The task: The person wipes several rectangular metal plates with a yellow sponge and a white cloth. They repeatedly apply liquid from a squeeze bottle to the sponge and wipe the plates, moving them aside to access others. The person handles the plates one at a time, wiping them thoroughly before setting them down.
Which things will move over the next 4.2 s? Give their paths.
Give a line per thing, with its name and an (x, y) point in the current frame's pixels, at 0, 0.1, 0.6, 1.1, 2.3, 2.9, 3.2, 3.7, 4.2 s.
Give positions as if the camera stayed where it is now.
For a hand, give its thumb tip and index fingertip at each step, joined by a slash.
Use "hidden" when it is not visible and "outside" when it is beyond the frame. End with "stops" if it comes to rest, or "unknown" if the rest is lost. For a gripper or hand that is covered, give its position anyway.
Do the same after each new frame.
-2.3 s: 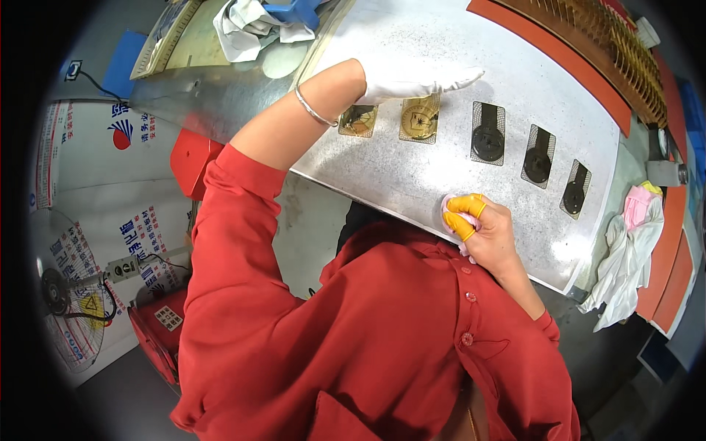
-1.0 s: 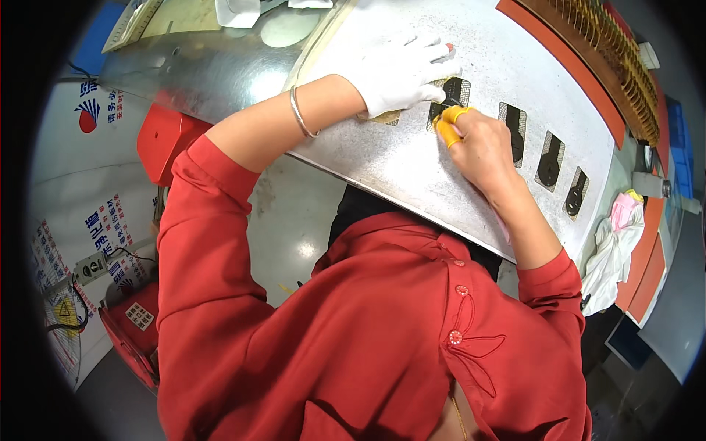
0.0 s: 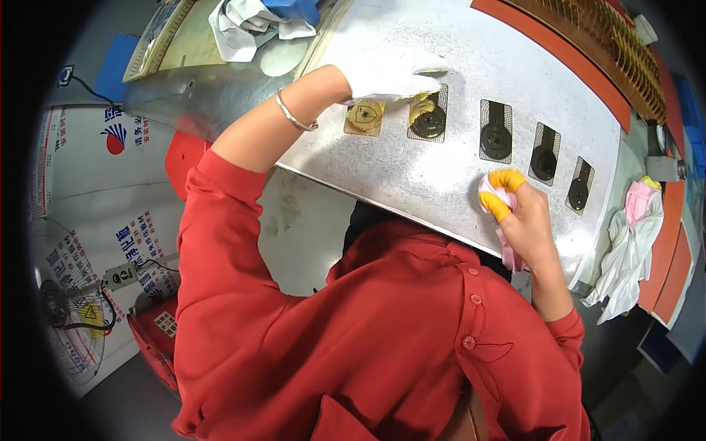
small pink cloth: (502, 218) (504, 218) (491, 216) (520, 240) (533, 241) (538, 241) stops
left hand: (438, 91)/(446, 66) (430, 88)/(439, 64) (478, 90)/(479, 81) (525, 127)/(519, 113) (546, 68)/(526, 88) (586, 150)/(565, 119) (594, 152)/(578, 134) (610, 153)/(581, 129) (627, 185)/(597, 158)
right hand: (483, 197)/(491, 184) (480, 183)/(488, 170) (474, 217)/(479, 206) (488, 238)/(494, 230) (483, 244)/(486, 234) (483, 241)/(486, 230) (481, 240)/(484, 230) (478, 246)/(480, 233) (475, 243)/(479, 232)

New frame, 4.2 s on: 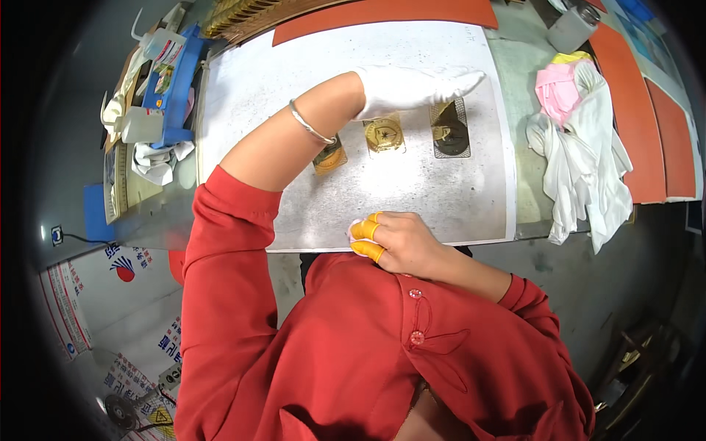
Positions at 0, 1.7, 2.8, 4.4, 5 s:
small pink cloth: (357, 233) (638, 171) (645, 157) stops
round sponge pad with white cloth: hidden hidden (391, 230) (167, 182) (153, 77)
left hand: (480, 88)/(457, 83) (379, 163)/(364, 94) (394, 223)/(412, 188) (145, 190)/(160, 150) (160, 109)/(144, 112)
right hand: (357, 247)/(356, 236) (637, 123)/(640, 122) (406, 235)/(412, 208) (152, 177)/(149, 169) (132, 56)/(132, 63)

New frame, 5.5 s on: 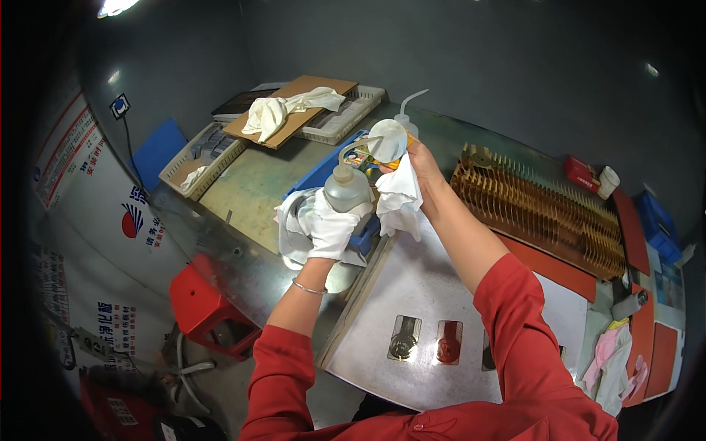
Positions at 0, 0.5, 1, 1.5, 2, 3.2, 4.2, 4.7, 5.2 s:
round sponge pad with white cloth: (394, 168) (530, 312) (605, 390) (610, 391) (557, 380) (540, 398) (543, 388) (530, 363) (523, 382)
left hand: (368, 205)/(343, 186) (452, 234)/(444, 191) (610, 362)/(618, 359) (619, 357)/(629, 348) (533, 376)/(547, 339) (532, 384)/(550, 337) (516, 411)/(514, 387) (512, 367)/(517, 325) (511, 368)/(521, 326)
right hand: (397, 128)/(385, 125) (549, 273)/(541, 259) (605, 371)/(611, 370) (623, 381)/(629, 373) (557, 355)/(563, 349) (538, 378)/(547, 380) (546, 363)/(549, 356) (526, 332)/(530, 328) (520, 354)/(528, 351)

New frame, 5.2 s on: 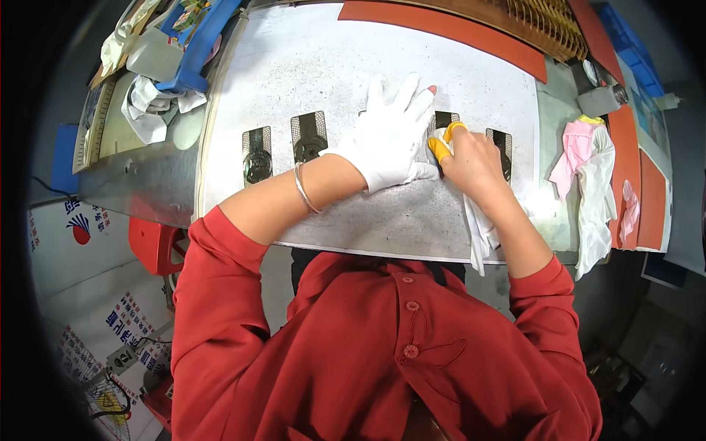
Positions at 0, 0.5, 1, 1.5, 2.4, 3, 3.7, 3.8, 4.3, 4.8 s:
round sponge pad with white cloth: (459, 190) (463, 231) (419, 158) (418, 183) (377, 165) (361, 177) (335, 206) (324, 186) (305, 166) (294, 209)
left hand: (430, 169)/(427, 106) (416, 179)/(423, 100) (372, 167)/(351, 102) (375, 162)/(365, 101) (315, 174)/(291, 107) (312, 169)/(296, 109) (266, 184)/(257, 105) (255, 188)/(240, 117) (265, 181)/(246, 120) (259, 191)/(250, 121)
right hand: (441, 147)/(455, 144) (435, 185)/(454, 184) (388, 115)/(396, 103) (384, 133)/(396, 126) (334, 124)/(350, 117) (318, 133)/(332, 127) (316, 186)/(336, 174) (288, 154)/(308, 141) (273, 129)/(284, 123) (272, 181)/(285, 178)

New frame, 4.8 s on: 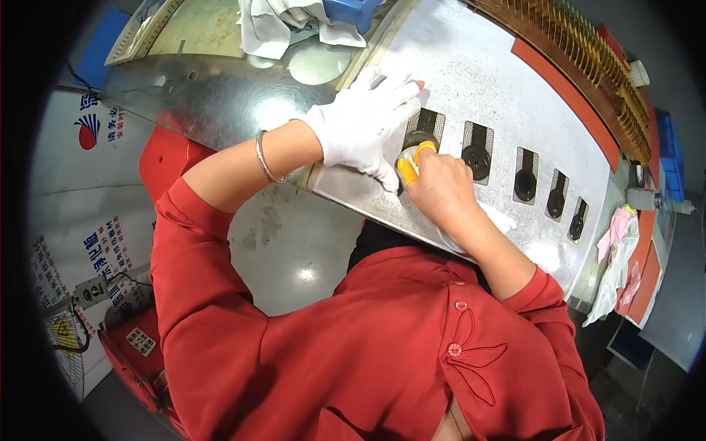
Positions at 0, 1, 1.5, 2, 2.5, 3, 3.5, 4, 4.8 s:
rectangular gold metal plate: (422, 135) (466, 123) hidden hidden hidden hidden hidden hidden hidden
rectangular gold metal plate: (477, 152) (477, 152) (477, 152) (477, 152) (477, 152) (477, 152) (477, 152) (477, 152) (524, 158)
rectangular gold metal plate: (526, 175) (526, 175) (526, 175) (526, 175) (525, 181) (551, 181) (605, 87) hidden hidden
round sponge pad with white cloth: (425, 204) (559, 297) (564, 292) (564, 294) (568, 289) (566, 291) (568, 292) (566, 292) (561, 290)
left hand: (392, 170)/(421, 97) (457, 162)/(475, 86) (605, 106)/(616, 72) (556, 178)/(581, 124) (506, 197)/(534, 146) (541, 214)/(552, 148) (599, 102)/(614, 72) (493, 170)/(502, 89) (507, 175)/(540, 118)
right hand: (412, 167)/(424, 169) (583, 270)/(581, 269) (582, 278)/(579, 276) (588, 281)/(587, 274) (591, 276)/(589, 267) (586, 276)/(584, 271) (586, 280)/(582, 276) (590, 279)/(589, 272) (584, 273)/(581, 268)

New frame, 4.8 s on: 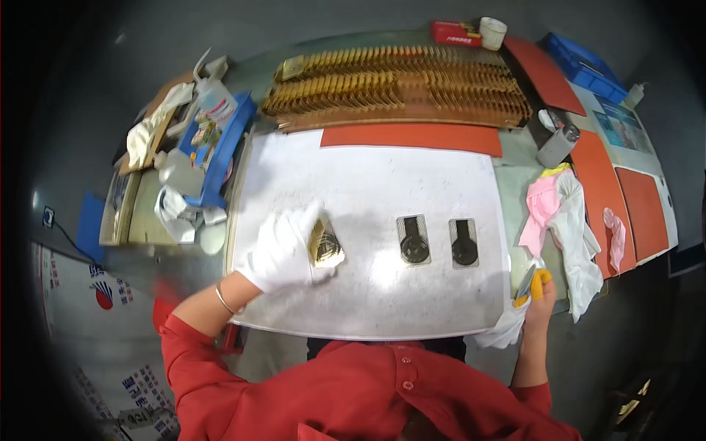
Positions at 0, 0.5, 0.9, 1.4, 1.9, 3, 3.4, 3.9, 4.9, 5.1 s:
rectangular gold metal plate: (414, 240) (414, 240) (414, 240) (419, 239) (409, 102) hidden hidden hidden hidden hidden
rectangular gold metal plate: (463, 243) (463, 243) (463, 243) (463, 243) (463, 243) (471, 249) (471, 253) (398, 92) hidden hidden
left hand: (328, 261)/(322, 203) (423, 107)/(432, 60) (428, 164)/(422, 104) (415, 263)/(410, 209) (408, 133)/(402, 74) (462, 267)/(469, 215) (469, 275)/(467, 227) (398, 116)/(395, 62) (364, 115)/(365, 66) (378, 113)/(377, 64)

